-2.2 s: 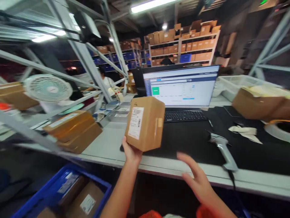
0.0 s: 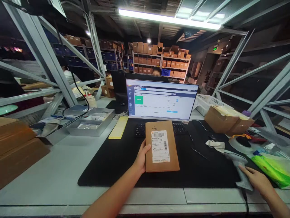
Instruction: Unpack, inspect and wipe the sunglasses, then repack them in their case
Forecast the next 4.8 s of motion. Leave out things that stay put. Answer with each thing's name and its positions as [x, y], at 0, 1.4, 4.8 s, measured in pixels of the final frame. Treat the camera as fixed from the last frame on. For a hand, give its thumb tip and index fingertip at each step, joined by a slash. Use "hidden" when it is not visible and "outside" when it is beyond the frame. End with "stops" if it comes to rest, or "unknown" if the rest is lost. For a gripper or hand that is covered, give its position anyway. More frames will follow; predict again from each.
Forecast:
brown cardboard shipping box: [161, 146] [136, 123] hidden
gray barcode scanner: [238, 166] [251, 168] [251, 168]
left hand: [150, 144]/[149, 139] [113, 125]/[120, 122] unknown
right hand: [239, 165]/[245, 170] [180, 147]/[172, 142] [173, 149]/[168, 143]

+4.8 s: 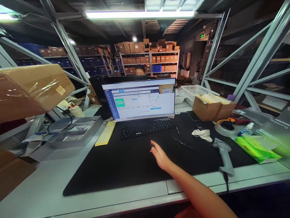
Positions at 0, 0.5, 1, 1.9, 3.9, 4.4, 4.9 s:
brown cardboard shipping box: hidden [91, 128] [134, 146] [133, 150] [98, 166] [132, 150] [129, 147]
slim black utility knife: [184, 144] [184, 144] [184, 144] [181, 140] hidden [155, 165] [150, 161]
right hand: [152, 147]/[150, 141] [156, 144]/[153, 138] [159, 146]/[155, 137] [184, 145]/[184, 142] unknown

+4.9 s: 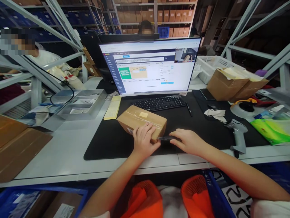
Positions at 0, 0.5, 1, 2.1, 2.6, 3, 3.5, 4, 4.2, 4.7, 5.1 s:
brown cardboard shipping box: [141, 124] [141, 124] [141, 123] [156, 127] [155, 122] [152, 122] [151, 122] [152, 122] [151, 122] [157, 128] [156, 129]
slim black utility knife: [166, 139] [181, 117] [169, 134] [183, 111] [151, 123] [147, 124] [143, 125] [148, 124] [161, 122] [191, 120] [191, 117]
left hand: [157, 138]/[155, 129] [157, 138]/[155, 129] [158, 134]/[155, 129] [137, 135]/[135, 125] [150, 137]/[153, 131] [150, 136]/[152, 132] [150, 137]/[152, 133] [149, 137]/[152, 132] [150, 137]/[152, 131] [153, 123]/[156, 120] [158, 120]/[167, 110]
right hand: [171, 141]/[169, 137] [181, 119]/[181, 118] [173, 137]/[171, 133] [183, 116]/[177, 122] [161, 128]/[155, 121] [159, 128]/[151, 124] [157, 128]/[149, 124] [161, 129]/[153, 123] [173, 125]/[166, 120] [192, 121]/[189, 118] [173, 119]/[174, 110]

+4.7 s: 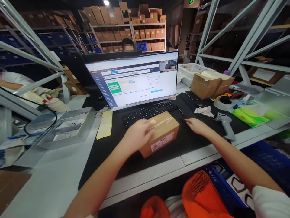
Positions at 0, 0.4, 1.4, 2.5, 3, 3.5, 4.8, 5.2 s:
brown cardboard shipping box: [158, 134] [157, 135] [161, 132] [159, 131] [171, 113] [163, 130] hidden [143, 116]
slim black utility knife: [185, 120] [185, 118] [184, 111] [184, 111] hidden hidden hidden hidden
blue sunglasses box: hidden hidden [160, 128] [160, 128] hidden hidden [153, 139] [170, 138]
left hand: [153, 130]/[155, 126] [157, 126]/[162, 115] [156, 117]/[156, 119] [148, 151]/[123, 130] [161, 147]/[160, 132] [148, 133]/[155, 129] [156, 142]/[142, 124] [140, 150]/[113, 135]
right hand: [186, 121]/[183, 119] [170, 122]/[169, 114] [189, 125]/[181, 127] [189, 137]/[184, 131] [190, 128]/[181, 109] [172, 135]/[155, 108] unknown

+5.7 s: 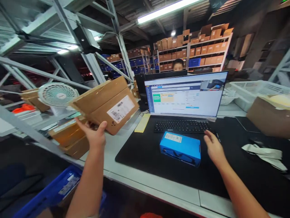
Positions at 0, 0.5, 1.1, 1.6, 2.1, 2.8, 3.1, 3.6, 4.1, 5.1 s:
brown cardboard shipping box: [107, 106] [92, 135] [101, 136] stops
blue sunglasses box: [180, 148] [188, 143] [186, 144] [182, 139] [177, 133] [175, 136] [173, 136] [169, 134] [168, 136] [152, 134]
left hand: [105, 122]/[78, 117] [107, 148]/[86, 142] [166, 138]/[165, 129] [168, 153]/[164, 129] unknown
right hand: [205, 135]/[205, 130] [196, 140]/[193, 137] [202, 149]/[198, 148] [201, 141]/[193, 139] [198, 140]/[197, 131] [196, 139]/[196, 133] [195, 141]/[196, 134] [191, 147]/[192, 133] [187, 150]/[190, 133] [191, 128]/[186, 126]

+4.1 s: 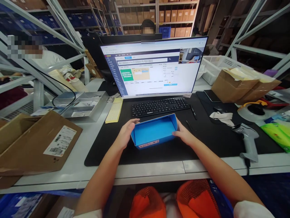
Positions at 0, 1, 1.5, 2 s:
blue sunglasses box: [155, 131] [153, 133] [153, 128] [153, 125]
left hand: [134, 123]/[139, 120] [143, 147]/[130, 127] unknown
right hand: [171, 132]/[171, 113] [176, 110]/[168, 108] [178, 127]/[179, 114] [151, 129]/[151, 130]

